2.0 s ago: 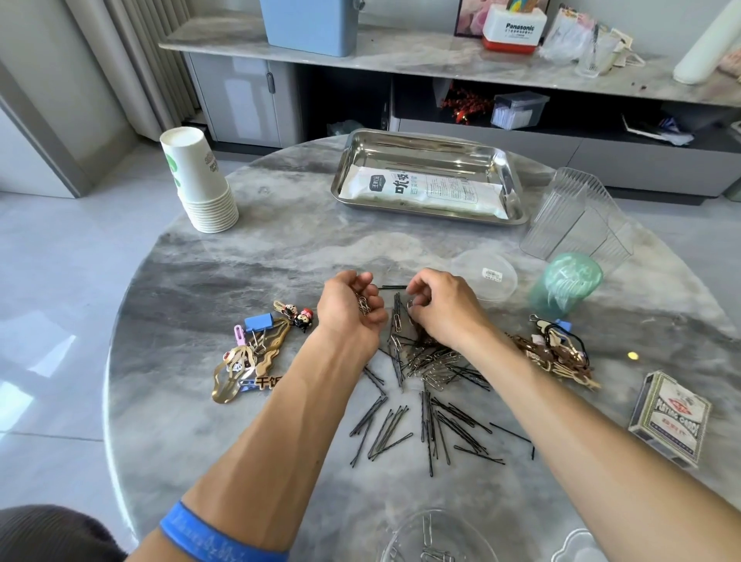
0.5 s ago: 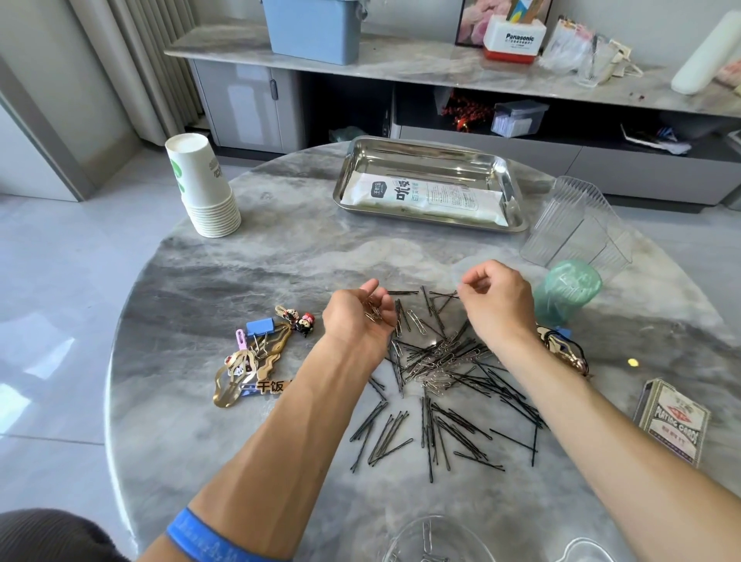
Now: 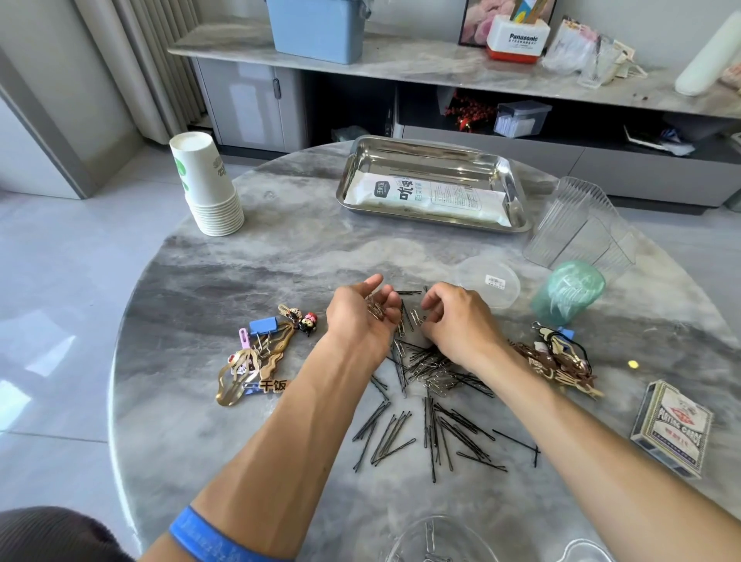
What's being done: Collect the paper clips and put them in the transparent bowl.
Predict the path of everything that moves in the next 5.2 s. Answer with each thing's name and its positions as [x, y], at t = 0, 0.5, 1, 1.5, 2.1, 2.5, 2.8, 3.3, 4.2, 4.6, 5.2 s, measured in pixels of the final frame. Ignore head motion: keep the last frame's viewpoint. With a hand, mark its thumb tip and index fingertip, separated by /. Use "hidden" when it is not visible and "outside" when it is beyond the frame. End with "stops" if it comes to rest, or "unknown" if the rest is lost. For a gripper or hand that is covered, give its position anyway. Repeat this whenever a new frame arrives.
bunch of silver paper clips: [375, 308] [377, 310] [378, 317] [371, 314] [370, 317] [363, 323] [361, 340] [374, 358] hidden hidden hidden
left hand: [374, 293]/[386, 281] [370, 286]/[392, 284] [365, 292]/[388, 287] [361, 290]/[384, 287] [360, 292]/[381, 291] [354, 295]/[377, 296] [353, 310]/[379, 311] [380, 318]/[388, 336] [428, 398]/[463, 453] [419, 359]/[418, 355] [406, 348]/[412, 349]
right hand: [426, 319]/[423, 306] [416, 312]/[417, 303] [403, 292]/[415, 281] [409, 315]/[419, 299] [406, 347]/[401, 334] [408, 346]/[401, 327] [410, 325]/[417, 301] [443, 314]/[447, 308] [495, 377]/[499, 378] [431, 358]/[431, 342] [437, 356]/[440, 357]

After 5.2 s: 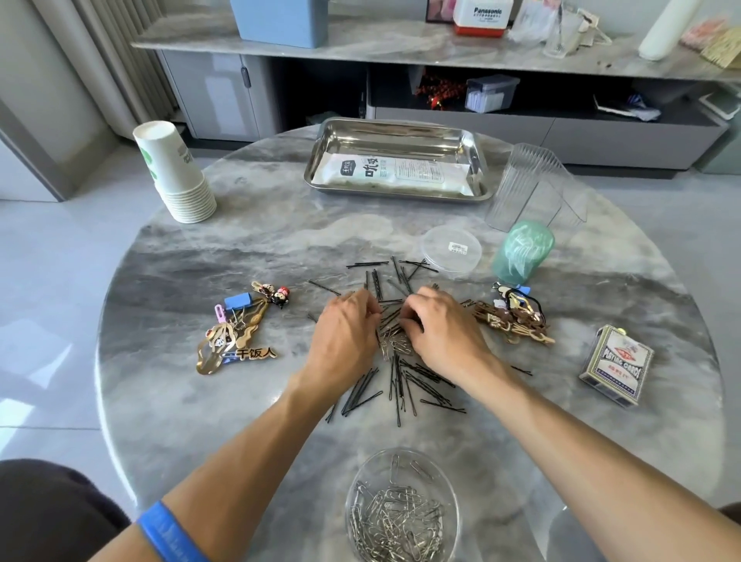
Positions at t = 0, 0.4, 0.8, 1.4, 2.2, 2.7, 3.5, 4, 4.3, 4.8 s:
bunch of silver paper clips: hidden hidden hidden hidden hidden hidden hidden [356, 339] [348, 335] [329, 333]
left hand: [372, 312]/[377, 312] [359, 310]/[366, 303] [380, 320]/[387, 308] [390, 312]/[390, 302] [383, 344]/[384, 340] [379, 332]/[388, 328] [346, 303]/[346, 313] [358, 302]/[382, 314] [344, 305]/[367, 312] [329, 300]/[343, 309]
right hand: [401, 318]/[404, 319] [434, 314]/[422, 308] [382, 305]/[385, 312] [399, 297]/[403, 306] [401, 330]/[414, 334] [421, 318]/[426, 324] [413, 326]/[410, 318] [386, 311]/[387, 319] [390, 304]/[383, 304] [385, 329]/[380, 328]

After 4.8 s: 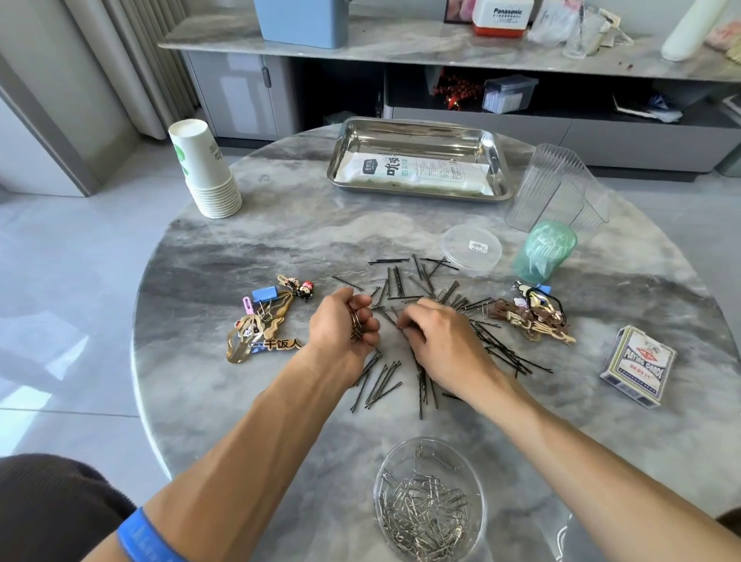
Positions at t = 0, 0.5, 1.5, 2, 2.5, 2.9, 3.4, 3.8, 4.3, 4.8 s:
bunch of silver paper clips: [355, 326] [385, 331] [395, 336] [395, 339] [404, 338] [394, 340] [397, 339] [397, 337] [395, 337] [391, 354]
left hand: [355, 294]/[370, 302] [386, 297]/[405, 308] [396, 305]/[412, 314] [400, 307]/[414, 319] [401, 305]/[426, 316] [397, 307]/[415, 318] [399, 306]/[418, 318] [396, 305]/[416, 315] [403, 304]/[411, 317] [400, 319]/[406, 338]
right hand: [408, 324]/[403, 322] [441, 302]/[439, 298] [498, 329]/[505, 335] [453, 325]/[461, 329] [425, 313]/[423, 320] [459, 332]/[450, 327] [429, 317]/[444, 320] [423, 314]/[428, 320] [446, 335]/[441, 327] [430, 350]/[439, 340]

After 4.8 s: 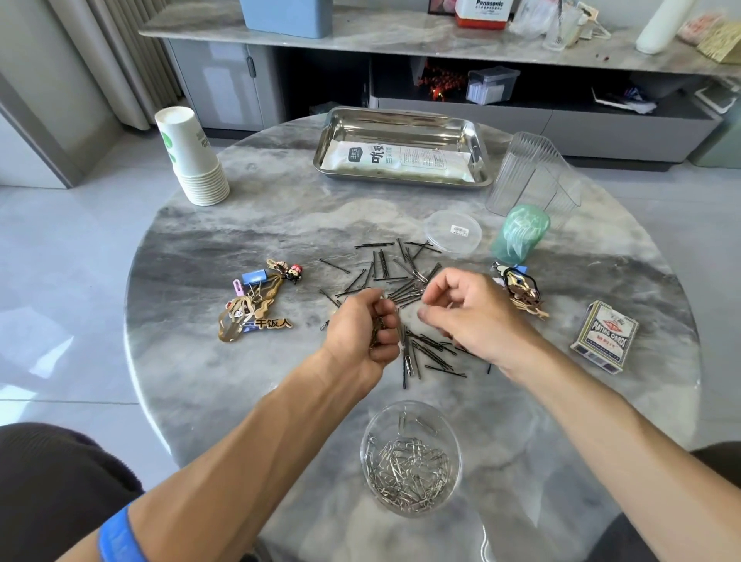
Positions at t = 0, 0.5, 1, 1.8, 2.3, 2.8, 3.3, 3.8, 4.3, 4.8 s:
bunch of silver paper clips: [375, 328] [407, 430] hidden hidden hidden hidden hidden hidden hidden hidden
small bunch of silver paper clips: hidden hidden hidden [439, 326] [453, 311] [465, 298] [476, 286] [476, 306] [480, 301] [482, 301]
left hand: [384, 296]/[389, 312] [425, 341]/[463, 410] [376, 308]/[432, 353] [351, 305]/[381, 327] [399, 285]/[407, 287] [411, 281]/[417, 281] [422, 272]/[426, 270] [403, 267]/[409, 269] [446, 258]/[447, 266] [411, 276]/[418, 283]
right hand: [412, 324]/[420, 314] [412, 352]/[418, 348] [426, 339]/[423, 338] [434, 321]/[442, 300] [444, 285]/[441, 279] [428, 274]/[423, 266] [468, 283]/[469, 269] [464, 287]/[458, 290] [480, 271]/[472, 274] [478, 274]/[482, 284]

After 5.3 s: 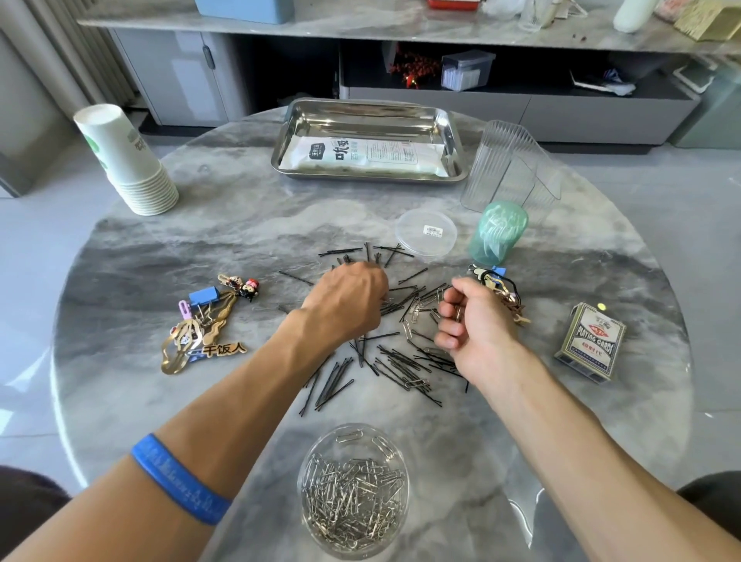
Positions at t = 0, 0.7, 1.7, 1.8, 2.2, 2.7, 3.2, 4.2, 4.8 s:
small bunch of silver paper clips: [460, 313] [444, 322] hidden hidden hidden hidden hidden hidden hidden
left hand: [367, 284]/[375, 292] [396, 292]/[394, 296] [421, 381]/[414, 378] [428, 382]/[415, 374] [430, 329]/[430, 327] [416, 320]/[398, 327] [402, 330]/[398, 332] [388, 317]/[408, 299] [395, 305]/[415, 302]
right hand: [449, 284]/[450, 297] [437, 285]/[420, 297] [445, 299]/[447, 308] [442, 299]/[444, 307] [433, 293]/[429, 320] [427, 342]/[438, 349] [433, 346]/[446, 349] [437, 344]/[443, 350] [438, 340]/[446, 343]

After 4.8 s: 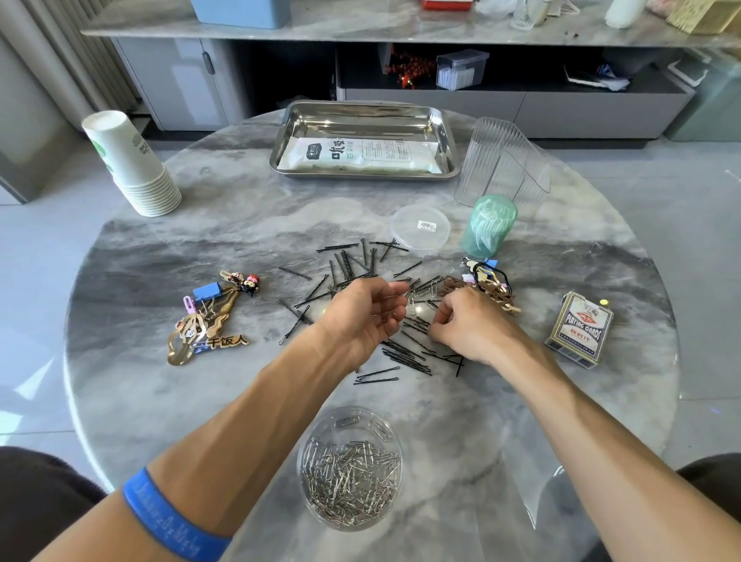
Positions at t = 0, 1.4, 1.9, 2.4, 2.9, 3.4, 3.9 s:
small bunch of silver paper clips: hidden hidden hidden [393, 318] [387, 416] hidden hidden
left hand: [389, 295]/[408, 292] [391, 296]/[410, 293] [403, 287]/[424, 297] [401, 288]/[406, 300] [439, 386]/[418, 438] [363, 378]/[354, 417] [414, 294]/[401, 283]
right hand: [432, 329]/[439, 332] [436, 318]/[446, 319] [435, 249]/[442, 274] [454, 253]/[443, 262] [443, 323]/[441, 315] [388, 389]/[388, 361] [444, 283]/[433, 266]

